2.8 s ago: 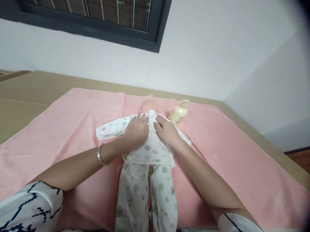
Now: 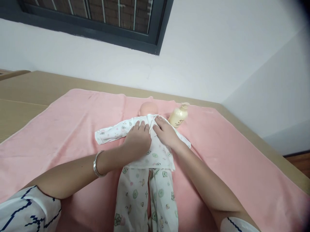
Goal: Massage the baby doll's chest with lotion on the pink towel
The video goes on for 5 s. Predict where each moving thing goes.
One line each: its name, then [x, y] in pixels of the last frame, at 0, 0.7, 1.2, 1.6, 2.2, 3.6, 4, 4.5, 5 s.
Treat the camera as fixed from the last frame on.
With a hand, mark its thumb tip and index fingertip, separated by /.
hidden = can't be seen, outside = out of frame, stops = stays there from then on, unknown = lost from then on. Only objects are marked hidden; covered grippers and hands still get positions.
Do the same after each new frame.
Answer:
left hand: [148, 135]/[151, 130] [147, 130]/[150, 121] [142, 124]/[145, 118] [141, 123]/[143, 116] [142, 124]/[144, 118] [144, 122]/[146, 124] [145, 125]/[146, 120] [150, 130]/[149, 122] [167, 94]/[178, 100]
right hand: [154, 125]/[151, 120] [153, 127]/[153, 119] [152, 128]/[152, 116] [147, 132]/[146, 120] [142, 149]/[144, 150] [144, 177]/[139, 178] [149, 141]/[144, 139] [165, 118]/[166, 105] [182, 115]/[184, 102]

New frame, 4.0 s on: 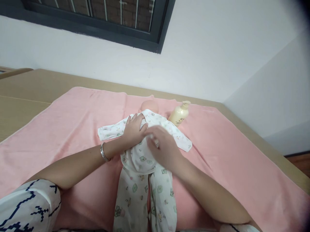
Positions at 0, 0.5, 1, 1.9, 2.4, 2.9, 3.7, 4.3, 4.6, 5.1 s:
left hand: [145, 123]/[147, 118] [150, 128]/[150, 120] [168, 92]/[178, 98] [154, 110]/[164, 117] unknown
right hand: [150, 138]/[144, 136] [165, 116]/[167, 103] [182, 113]/[184, 100] [177, 113]/[180, 98] [146, 168]/[149, 127] [140, 181]/[137, 138] [148, 125]/[146, 116] [150, 124]/[152, 115] [145, 131]/[139, 124] [146, 131]/[141, 122]

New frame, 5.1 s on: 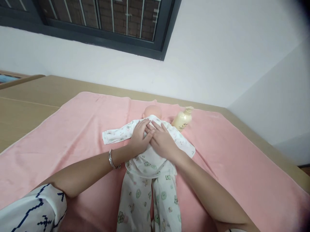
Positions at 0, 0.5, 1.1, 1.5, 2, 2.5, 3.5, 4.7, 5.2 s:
left hand: [151, 129]/[151, 120] [149, 125]/[147, 119] [149, 128]/[149, 121] [147, 123]/[147, 121] [148, 126]/[150, 119] [148, 127]/[150, 123] [154, 133]/[154, 126] [150, 129]/[149, 121] [153, 132]/[153, 124]
right hand: [149, 136]/[145, 127] [154, 134]/[154, 125] [152, 135]/[156, 124] [151, 138]/[152, 127] [155, 133]/[156, 126] [157, 131]/[158, 126] [160, 126]/[159, 123] [156, 126]/[156, 121] [156, 128]/[158, 121]

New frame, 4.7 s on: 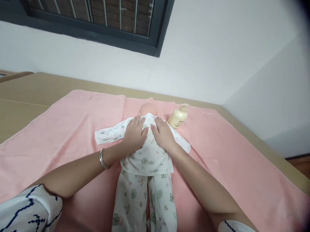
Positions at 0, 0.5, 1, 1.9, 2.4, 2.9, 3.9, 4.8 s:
left hand: [146, 127]/[145, 119] [148, 131]/[148, 122] [150, 133]/[151, 123] [145, 126]/[149, 122] [147, 124]/[148, 117] [147, 127]/[148, 120] [145, 122]/[144, 118] [146, 126]/[145, 118]
right hand: [152, 124]/[152, 119] [151, 126]/[153, 119] [154, 122]/[152, 122] [151, 133]/[148, 131] [151, 124]/[149, 119] [154, 121]/[153, 117] [153, 128]/[152, 122] [154, 123]/[151, 118]

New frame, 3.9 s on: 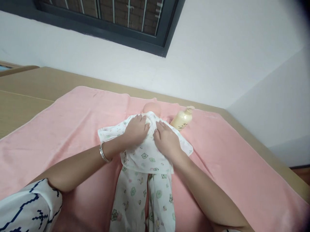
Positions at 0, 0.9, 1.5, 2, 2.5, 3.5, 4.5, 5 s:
left hand: [149, 123]/[147, 119] [149, 126]/[149, 119] [149, 126]/[147, 118] [149, 124]/[148, 120] [147, 122]/[148, 118] [149, 122]/[149, 119] [157, 138]/[156, 125] [152, 132]/[153, 121]
right hand: [157, 129]/[155, 122] [158, 124]/[155, 119] [155, 126]/[153, 119] [155, 126]/[153, 127] [152, 132]/[151, 124] [155, 128]/[156, 120] [160, 121]/[156, 118] [157, 123]/[154, 125]

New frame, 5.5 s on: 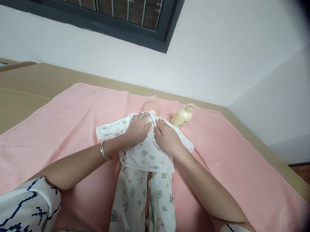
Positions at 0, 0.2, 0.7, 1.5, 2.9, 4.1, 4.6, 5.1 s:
left hand: [150, 121]/[150, 114] [148, 122]/[148, 115] [146, 125]/[147, 116] [147, 130]/[150, 118] [168, 100]/[179, 109] unknown
right hand: [155, 125]/[152, 122] [160, 120]/[157, 122] [154, 122]/[153, 112] [152, 130]/[149, 119] [191, 114]/[187, 104] [140, 154]/[149, 121] [131, 171]/[135, 135] [125, 179]/[139, 137]

